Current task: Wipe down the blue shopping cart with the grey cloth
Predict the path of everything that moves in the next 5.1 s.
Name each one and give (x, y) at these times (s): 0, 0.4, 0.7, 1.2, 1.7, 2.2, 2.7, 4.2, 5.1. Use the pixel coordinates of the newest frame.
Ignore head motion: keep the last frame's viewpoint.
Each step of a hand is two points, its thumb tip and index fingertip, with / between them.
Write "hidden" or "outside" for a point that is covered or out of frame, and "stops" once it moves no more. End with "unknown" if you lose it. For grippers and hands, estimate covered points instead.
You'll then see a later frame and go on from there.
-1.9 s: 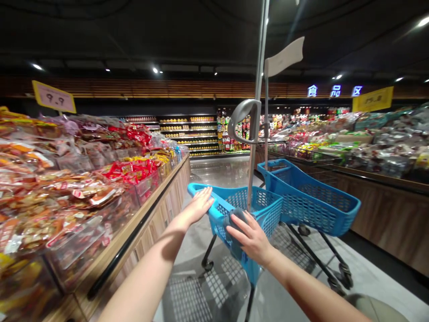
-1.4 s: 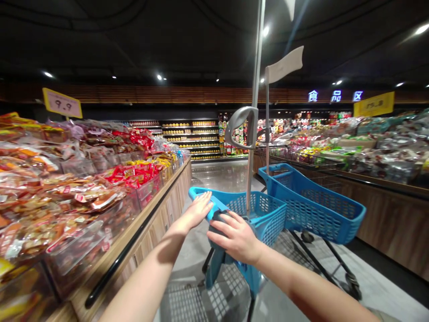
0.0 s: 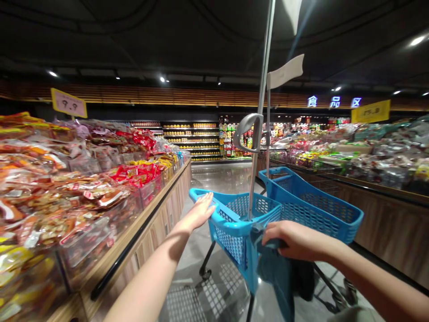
grey cloth: (273, 262) (223, 231) (240, 244) (246, 244) (254, 238) (257, 236) (267, 245) (251, 274) (266, 263)
left hand: (214, 206)/(212, 194) (214, 207)/(213, 195) (215, 209)/(215, 197) (218, 210)/(218, 198) (225, 211)/(224, 198) (226, 211)/(224, 198) (227, 211)/(223, 197) (214, 202)/(209, 193) (213, 204)/(209, 194)
right hand: (278, 244)/(262, 248) (228, 229)/(218, 213) (242, 240)/(231, 226) (247, 234)/(238, 224) (257, 227)/(244, 217) (257, 229)/(246, 218) (273, 233)/(267, 221) (267, 277)/(260, 263) (259, 236)/(264, 221)

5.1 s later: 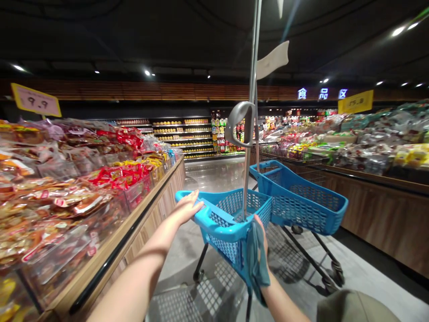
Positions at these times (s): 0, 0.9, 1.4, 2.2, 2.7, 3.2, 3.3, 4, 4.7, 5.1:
blue shopping cart with flag: (233, 224) (232, 218) (231, 218) (235, 224) (219, 229) (226, 230) (225, 233) (237, 233) (247, 240) (253, 246)
grey cloth: (257, 257) (277, 250) (253, 226) (221, 241) (257, 237) (212, 233) (219, 227) (225, 214) (237, 214) (228, 241)
left hand: (203, 202)/(199, 191) (208, 199)/(203, 189) (205, 200)/(200, 189) (212, 213)/(195, 195) (182, 206)/(177, 198) (187, 208)/(185, 197) (187, 209)/(183, 196) (198, 209)/(196, 199) (199, 213)/(200, 202) (200, 213)/(201, 201)
right hand: (250, 230)/(254, 215) (269, 229)/(269, 225) (256, 206)/(246, 204) (222, 240)/(217, 220) (256, 228)/(251, 216) (209, 226)/(204, 212) (222, 227)/(218, 218) (224, 190)/(225, 190) (233, 201)/(230, 198) (229, 246)/(225, 227)

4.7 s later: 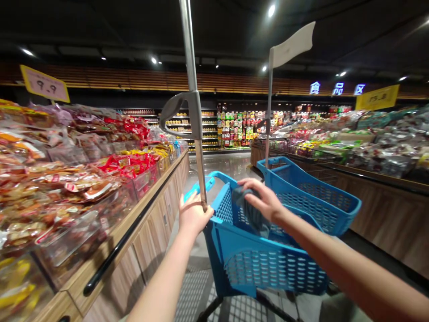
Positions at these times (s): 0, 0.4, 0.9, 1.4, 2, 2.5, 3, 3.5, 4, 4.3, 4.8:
blue shopping cart with flag: (258, 237) (263, 243) (262, 238) (254, 237) (256, 234) (247, 234) (246, 232) (221, 234) (225, 237) (226, 228) (227, 233)
grey cloth: (250, 209) (237, 236) (283, 249) (243, 237) (268, 237) (282, 239) (288, 241) (253, 274) (256, 287) (275, 249) (226, 288)
left hand: (208, 206)/(209, 195) (209, 206)/(210, 194) (209, 206)/(210, 198) (202, 207)/(200, 195) (207, 205)/(207, 198) (199, 205)/(198, 199) (229, 210)/(222, 187) (226, 231)/(225, 209) (221, 237)/(226, 211) (231, 234)/(236, 208) (209, 221)/(204, 203)
right hand: (247, 197)/(243, 193) (238, 241)/(234, 222) (280, 250)/(276, 239) (245, 242)/(241, 230) (236, 231)/(235, 221) (279, 243)/(277, 233) (285, 242)/(284, 235) (260, 287)/(248, 266) (271, 301)/(250, 282) (284, 253)/(273, 247) (227, 310)/(221, 280)

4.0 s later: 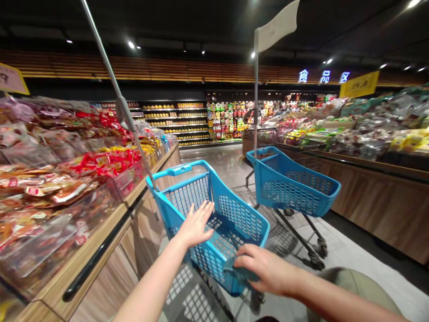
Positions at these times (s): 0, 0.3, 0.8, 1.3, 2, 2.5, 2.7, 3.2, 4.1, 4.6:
blue shopping cart with flag: (213, 228) (214, 220) (216, 224) (226, 229) (224, 226) (214, 216) (211, 213) (205, 213) (207, 220) (207, 228)
grey cloth: (241, 272) (260, 235) (213, 276) (256, 262) (252, 255) (247, 211) (233, 230) (227, 228) (229, 244) (233, 218)
left hand: (209, 229)/(214, 204) (220, 225)/(223, 200) (197, 215)/(191, 197) (204, 222)/(199, 203) (223, 247)/(220, 221) (217, 228)/(213, 212) (213, 222)/(211, 207) (203, 222)/(201, 207) (205, 240)/(209, 217) (208, 260)/(219, 231)
right hand: (255, 283)/(236, 268) (269, 238)/(259, 233) (214, 296)/(208, 269) (269, 266)/(254, 256) (253, 253)/(242, 248) (252, 205)/(246, 201) (228, 237)/(228, 235) (240, 239)/(228, 233) (237, 250)/(225, 244) (235, 219)/(228, 217)

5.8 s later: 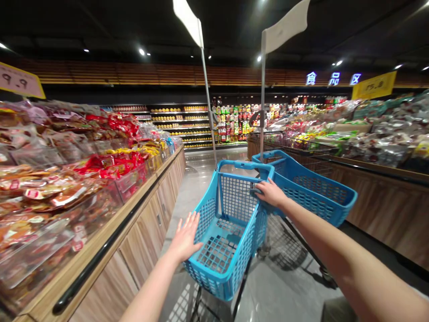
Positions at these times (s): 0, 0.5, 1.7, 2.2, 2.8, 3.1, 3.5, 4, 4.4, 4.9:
blue shopping cart with flag: (228, 228) (223, 232) (223, 233) (223, 234) (223, 239) (227, 237) (223, 232) (220, 234) (223, 235) (225, 236)
grey cloth: (259, 195) (243, 223) (281, 170) (285, 196) (237, 231) (303, 196) (306, 184) (280, 201) (229, 234) (295, 185)
left hand: (197, 242)/(198, 214) (201, 222)/(194, 210) (198, 219)/(193, 208) (197, 220)/(193, 209) (194, 220)/(191, 209) (197, 219)/(192, 208) (197, 218)/(192, 208) (195, 218)/(190, 208) (194, 221)/(190, 211) (198, 220)/(194, 210)
right hand: (256, 193)/(254, 191) (243, 225)/(241, 217) (279, 148)/(280, 148) (280, 199)/(279, 189) (242, 236)/(240, 225) (309, 196)/(306, 190) (324, 169)/(324, 165) (275, 204)/(274, 195) (230, 243)/(226, 226) (314, 183)/(312, 168)

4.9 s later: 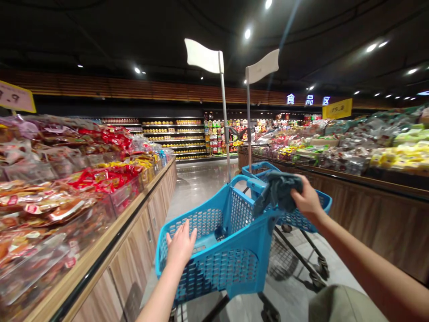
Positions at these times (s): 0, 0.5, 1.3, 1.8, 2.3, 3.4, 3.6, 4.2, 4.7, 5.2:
blue shopping cart with flag: (220, 244) (220, 245) (219, 244) (222, 241) (223, 241) (226, 234) (227, 232) (223, 235) (228, 232) (221, 237)
grey cloth: (278, 192) (276, 195) (242, 222) (269, 200) (221, 238) (255, 209) (261, 205) (232, 227) (245, 222) (228, 232)
left hand: (194, 230)/(189, 221) (195, 230)/(190, 221) (193, 232)/(186, 223) (181, 243)/(177, 235) (177, 243)/(174, 236) (184, 240)/(183, 233) (189, 237)/(186, 231) (182, 241)/(181, 234) (192, 239)/(188, 232) (178, 244)/(174, 236)
right hand: (291, 189)/(289, 177) (285, 194)/(275, 183) (248, 233)/(244, 227) (267, 200)/(265, 192) (217, 248)/(211, 234) (252, 214)/(251, 207) (251, 209)/(252, 205) (242, 232)/(237, 221) (243, 233)/(239, 218) (240, 236)/(231, 224)

